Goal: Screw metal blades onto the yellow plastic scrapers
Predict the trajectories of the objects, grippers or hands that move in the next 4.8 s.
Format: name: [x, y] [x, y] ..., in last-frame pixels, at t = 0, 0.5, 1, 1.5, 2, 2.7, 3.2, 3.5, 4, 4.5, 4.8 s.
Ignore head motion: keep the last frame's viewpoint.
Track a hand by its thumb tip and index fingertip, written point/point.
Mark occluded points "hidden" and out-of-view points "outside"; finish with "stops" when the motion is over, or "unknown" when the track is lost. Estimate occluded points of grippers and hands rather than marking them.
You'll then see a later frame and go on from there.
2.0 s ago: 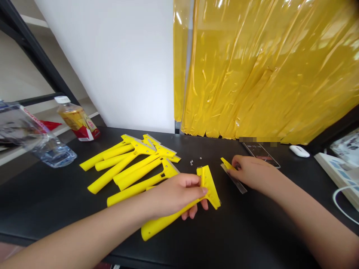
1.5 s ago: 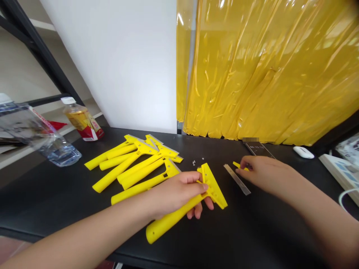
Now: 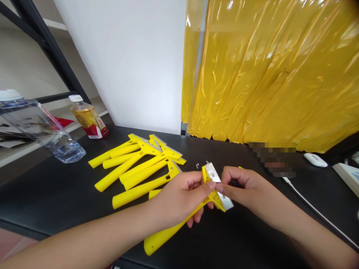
yellow plastic scraper: [184, 220] [186, 215] [183, 214] [186, 214] [188, 216] [219, 201] [187, 200] [181, 177] [180, 185] [182, 184] [180, 182]
metal blade: [219, 186] [218, 185] [216, 185] [222, 196] [214, 170] [220, 176] [216, 164] [200, 144] [200, 152] [199, 148] [198, 147]
yellow plastic clamp plate: [241, 167] [255, 178] [232, 174] [213, 178] [215, 185] [216, 181] [212, 171] [198, 151] [198, 158] [198, 155] [196, 154]
small screwdriver: hidden hidden hidden [230, 178] hidden hidden [242, 176] [226, 156] [225, 164] [224, 177] [222, 168]
left hand: [218, 183]/[214, 195] [216, 177]/[211, 192] [215, 176]/[211, 190] [209, 172]/[211, 188] [218, 189]/[213, 192] [203, 192]/[211, 184] [219, 173]/[219, 180] [203, 152]/[202, 159] [202, 158]/[203, 171] [201, 155]/[201, 166] [200, 155]/[200, 165]
right hand: [214, 185]/[229, 194] [251, 173]/[259, 174] [233, 170]/[238, 176] [215, 175]/[221, 184] [217, 179]/[220, 190] [224, 189]/[224, 203] [226, 177]/[226, 188] [216, 156]/[216, 161] [212, 166]/[211, 168] [214, 160]/[219, 167] [217, 157]/[217, 168]

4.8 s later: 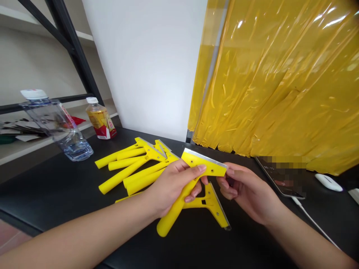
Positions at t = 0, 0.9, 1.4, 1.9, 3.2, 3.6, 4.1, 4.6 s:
yellow plastic scraper: [185, 192] [182, 186] [182, 188] [182, 189] [181, 191] [181, 191] [177, 196] [177, 197]
metal blade: [206, 158] [198, 150] [199, 153] [198, 153] [199, 155] [199, 154] [194, 157] [195, 157]
yellow plastic clamp plate: [204, 164] [196, 157] [197, 159] [197, 160] [198, 161] [198, 161] [193, 162] [194, 162]
small screwdriver: [229, 182] [238, 160] [228, 170] [227, 171] [230, 170] [230, 170] [234, 168] [227, 175]
left hand: [208, 166]/[208, 176] [199, 158]/[198, 175] [200, 159]/[198, 175] [200, 159]/[198, 175] [200, 160]/[196, 175] [201, 161]/[196, 175] [199, 162]/[193, 175] [199, 163]/[194, 177]
right hand: [225, 169]/[225, 181] [231, 160]/[230, 162] [223, 170]/[222, 171] [220, 171]/[219, 171] [225, 169]/[224, 171] [225, 169]/[224, 171] [243, 169]/[241, 167] [227, 180]/[226, 179]

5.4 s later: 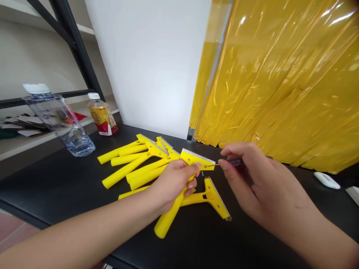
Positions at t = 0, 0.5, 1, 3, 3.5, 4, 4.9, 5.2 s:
yellow plastic scraper: [180, 196] [179, 197] [179, 197] [178, 196] [177, 197] [179, 188] [195, 197] [198, 200]
metal blade: [199, 155] [199, 156] [198, 156] [198, 157] [198, 156] [194, 152] [224, 174] [229, 183]
yellow plastic clamp plate: [197, 161] [197, 161] [197, 161] [197, 162] [196, 162] [193, 157] [220, 180] [225, 188]
small screwdriver: [229, 162] [228, 161] [226, 164] hidden [226, 171] [232, 167] [227, 167] [226, 166]
left hand: [203, 163]/[196, 175] [204, 163]/[196, 174] [204, 164]/[194, 174] [203, 163]/[194, 175] [202, 164]/[193, 175] [191, 158]/[192, 165] [217, 182]/[222, 192] [221, 187]/[223, 202]

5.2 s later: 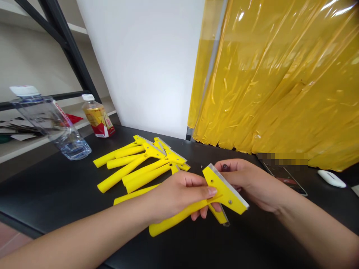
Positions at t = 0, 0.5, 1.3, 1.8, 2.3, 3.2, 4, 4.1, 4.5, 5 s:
yellow plastic scraper: [196, 205] [195, 199] [197, 199] [192, 194] [185, 186] [185, 186] [185, 181] [185, 181] [183, 181] [181, 180]
metal blade: [229, 186] [225, 178] [229, 182] [222, 173] [209, 156] [210, 157] [206, 151] [206, 151] [203, 148] [199, 146]
yellow plastic clamp plate: [224, 192] [221, 184] [224, 188] [218, 179] [207, 162] [207, 163] [204, 157] [204, 157] [201, 154] [197, 152]
small screwdriver: [225, 168] [230, 179] [224, 166] [225, 163] [235, 154] [229, 161] stops
left hand: [220, 191]/[224, 206] [217, 184]/[218, 191] [220, 184]/[215, 184] [213, 171]/[205, 174] [199, 158]/[195, 165] [199, 159]/[196, 165] [195, 154]/[192, 160] [196, 154]/[192, 159] [193, 153]/[190, 156] [190, 151]/[186, 155]
right hand: [210, 176]/[213, 182] [218, 166]/[221, 177] [213, 173]/[212, 181] [215, 166]/[215, 175] [224, 152]/[225, 160] [218, 159]/[218, 165] [222, 161]/[220, 166] [222, 160]/[221, 166] [222, 159]/[223, 167] [221, 161]/[224, 169]

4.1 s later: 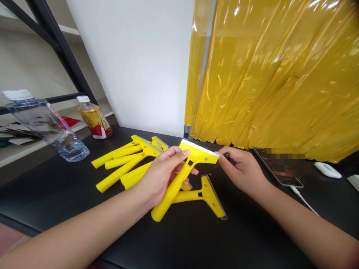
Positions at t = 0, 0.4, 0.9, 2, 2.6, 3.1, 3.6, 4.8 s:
yellow plastic scraper: [181, 178] [178, 178] [177, 177] [181, 192] stops
metal blade: [201, 147] [197, 144] [194, 143] [205, 162] [201, 158] stops
yellow plastic clamp plate: [199, 154] [195, 151] [192, 149] [203, 168] [200, 166] [198, 164] stops
small screwdriver: [225, 157] [226, 158] [225, 159] [226, 167] [218, 168] [218, 167] [219, 166] [219, 169]
left hand: [190, 151]/[187, 156] [188, 150]/[185, 153] [185, 148]/[181, 153] [196, 163]/[197, 169] [197, 163]/[200, 168] [195, 159]/[196, 167] stops
right hand: [217, 156]/[216, 162] [217, 155]/[218, 163] [216, 156]/[219, 165] [224, 168]/[223, 170] [215, 172]/[217, 174] [216, 172]/[224, 174] [215, 171]/[224, 172] [217, 173]/[224, 175]

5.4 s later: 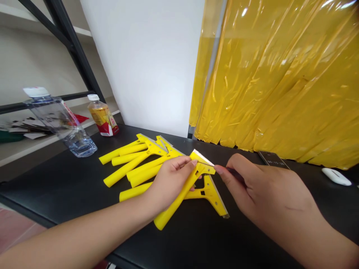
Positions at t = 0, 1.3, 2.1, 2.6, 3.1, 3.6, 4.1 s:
yellow plastic scraper: [185, 190] [198, 200] [210, 191] [216, 186] [211, 185] [212, 184] [209, 185]
metal blade: [204, 158] [223, 165] [228, 162] [231, 160] [225, 156] [220, 155] [223, 157]
yellow plastic clamp plate: [203, 165] [226, 180] [231, 173] [234, 170] [223, 161] [219, 159] [222, 162]
small screwdriver: [229, 171] hidden hidden hidden hidden [257, 155] [254, 160]
yellow plastic scraper: [194, 194] [194, 194] [187, 177] [150, 178] [170, 167] stops
pile of yellow scrapers: [142, 158] [142, 158] [134, 158] [124, 161] [128, 157] stops
left hand: [201, 160]/[202, 169] [224, 201]/[225, 193] [199, 183]/[190, 160] [202, 163]/[197, 146] [228, 168]/[222, 171] [222, 166]/[223, 168] [223, 166]/[221, 172]
right hand: [221, 170]/[239, 183] [229, 174]/[229, 187] unknown

